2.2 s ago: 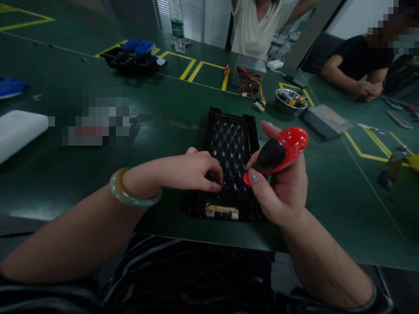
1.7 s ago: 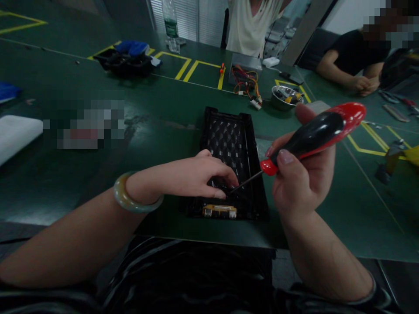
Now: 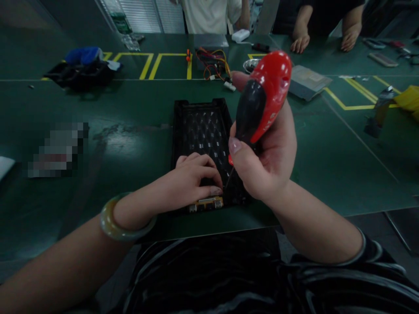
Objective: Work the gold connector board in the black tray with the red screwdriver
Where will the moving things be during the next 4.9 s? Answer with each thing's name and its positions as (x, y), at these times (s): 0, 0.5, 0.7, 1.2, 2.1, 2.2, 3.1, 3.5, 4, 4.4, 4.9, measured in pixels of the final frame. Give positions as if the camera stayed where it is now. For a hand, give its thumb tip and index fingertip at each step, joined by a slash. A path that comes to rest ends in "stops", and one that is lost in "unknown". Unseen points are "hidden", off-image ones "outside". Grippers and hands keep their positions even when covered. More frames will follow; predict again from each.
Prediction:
red and black screwdriver: (252, 113) (241, 126) (236, 131) (240, 137) (236, 153) (237, 156) (237, 146) (233, 142) (238, 141) (239, 141) (256, 114)
left hand: (221, 190)/(221, 183) (215, 191)/(220, 191) (214, 193)/(220, 193) (214, 195)/(219, 194) (211, 194)/(218, 193) (211, 194)/(218, 193) (210, 194)/(217, 193) (212, 192)/(218, 192) (212, 193)/(218, 193) (215, 195)/(219, 194) (216, 189)/(220, 189)
right hand: (225, 145)/(241, 85) (219, 156)/(228, 92) (219, 157)/(222, 93) (222, 158)/(228, 95) (221, 179)/(213, 126) (221, 181)/(214, 135) (220, 165)/(214, 101) (204, 177)/(208, 80) (210, 163)/(213, 94) (211, 167)/(213, 94) (234, 115)/(253, 78)

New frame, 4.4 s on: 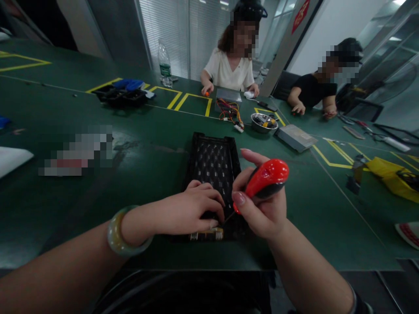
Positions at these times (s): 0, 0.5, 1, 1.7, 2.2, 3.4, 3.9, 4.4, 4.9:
red and black screwdriver: (257, 186) (265, 164) (263, 166) (299, 175) (306, 174) (283, 188) (280, 187) (281, 185) (258, 190)
gold connector board: (207, 234) (207, 234) (207, 234) (207, 234) (207, 234) (211, 233) (215, 235) stops
left hand: (219, 225)/(222, 225) (221, 219)/(224, 219) (220, 206)/(226, 198) (223, 209)/(226, 210) (227, 225)/(228, 227) (230, 221)/(225, 221) (227, 233)/(229, 227) (227, 229)/(227, 227) (228, 226)/(227, 223)
right hand: (231, 200)/(245, 153) (249, 161)/(266, 140) (247, 163)/(263, 142) (287, 166)/(299, 148) (297, 167)/(300, 152) (260, 193)/(265, 169) (256, 191)/(264, 167) (258, 190)/(264, 168) (231, 240)/(241, 166)

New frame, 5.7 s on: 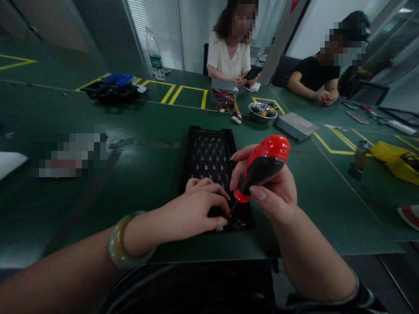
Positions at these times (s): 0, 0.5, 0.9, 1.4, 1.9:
red and black screwdriver: (255, 175) (295, 158) (265, 140) (221, 172) (218, 167)
gold connector board: (216, 226) (216, 227) (206, 226) stops
left hand: (229, 223)/(227, 219) (229, 224)/(229, 221) (213, 175)/(216, 174) (195, 155)/(191, 144) (190, 147)/(185, 140)
right hand: (248, 190)/(237, 162) (300, 163)/(292, 124) (253, 143)/(268, 127) (231, 174)/(213, 173) (236, 160)/(228, 144)

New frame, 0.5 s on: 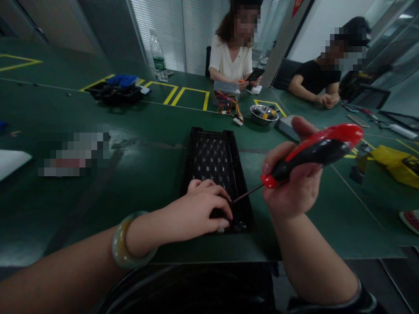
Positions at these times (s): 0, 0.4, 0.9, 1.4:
red and black screwdriver: (298, 161) (267, 142) (223, 173) (219, 169)
gold connector board: (217, 229) (207, 227) stops
left hand: (230, 225)/(230, 222) (215, 177)/(218, 175) (197, 156)/(193, 146) (192, 148)/(187, 141)
right hand: (302, 166)/(295, 128) (255, 145)/(271, 130) (232, 175)/(215, 175) (237, 161)/(229, 146)

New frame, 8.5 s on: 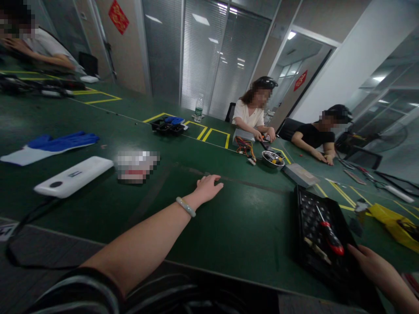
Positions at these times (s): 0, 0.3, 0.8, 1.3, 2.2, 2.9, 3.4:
red and black screwdriver: (328, 231) (273, 209) (238, 193) stops
black plastic tray: (324, 240) (271, 219) (233, 199) stops
gold connector board: (318, 251) (262, 233) (226, 217) (231, 219) (231, 220) (230, 219) (227, 208)
left hand: (223, 183)/(220, 178) (223, 178)/(221, 177) (223, 176)/(218, 171) (232, 210)/(232, 208) (228, 222)/(230, 214) (225, 214)/(231, 210) (224, 204)/(227, 199)
right hand: (350, 243)/(350, 254) (289, 217)/(290, 229) (254, 196)/(254, 205) (261, 226)/(258, 227) (248, 229)/(249, 235) (250, 229)/(249, 236) (245, 203)/(245, 204)

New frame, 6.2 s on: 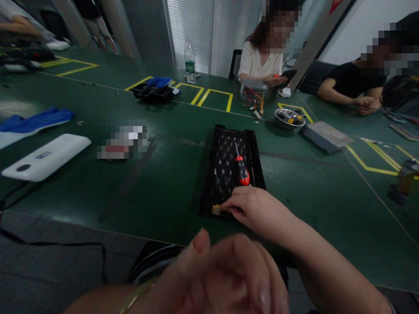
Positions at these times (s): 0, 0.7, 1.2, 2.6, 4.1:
red and black screwdriver: (240, 164) (240, 164) (240, 164) (273, 157) (300, 170)
right hand: (230, 209)/(224, 212) (231, 208)/(221, 208) (230, 211)/(219, 212) (302, 146)/(276, 151) (332, 145)/(301, 161)

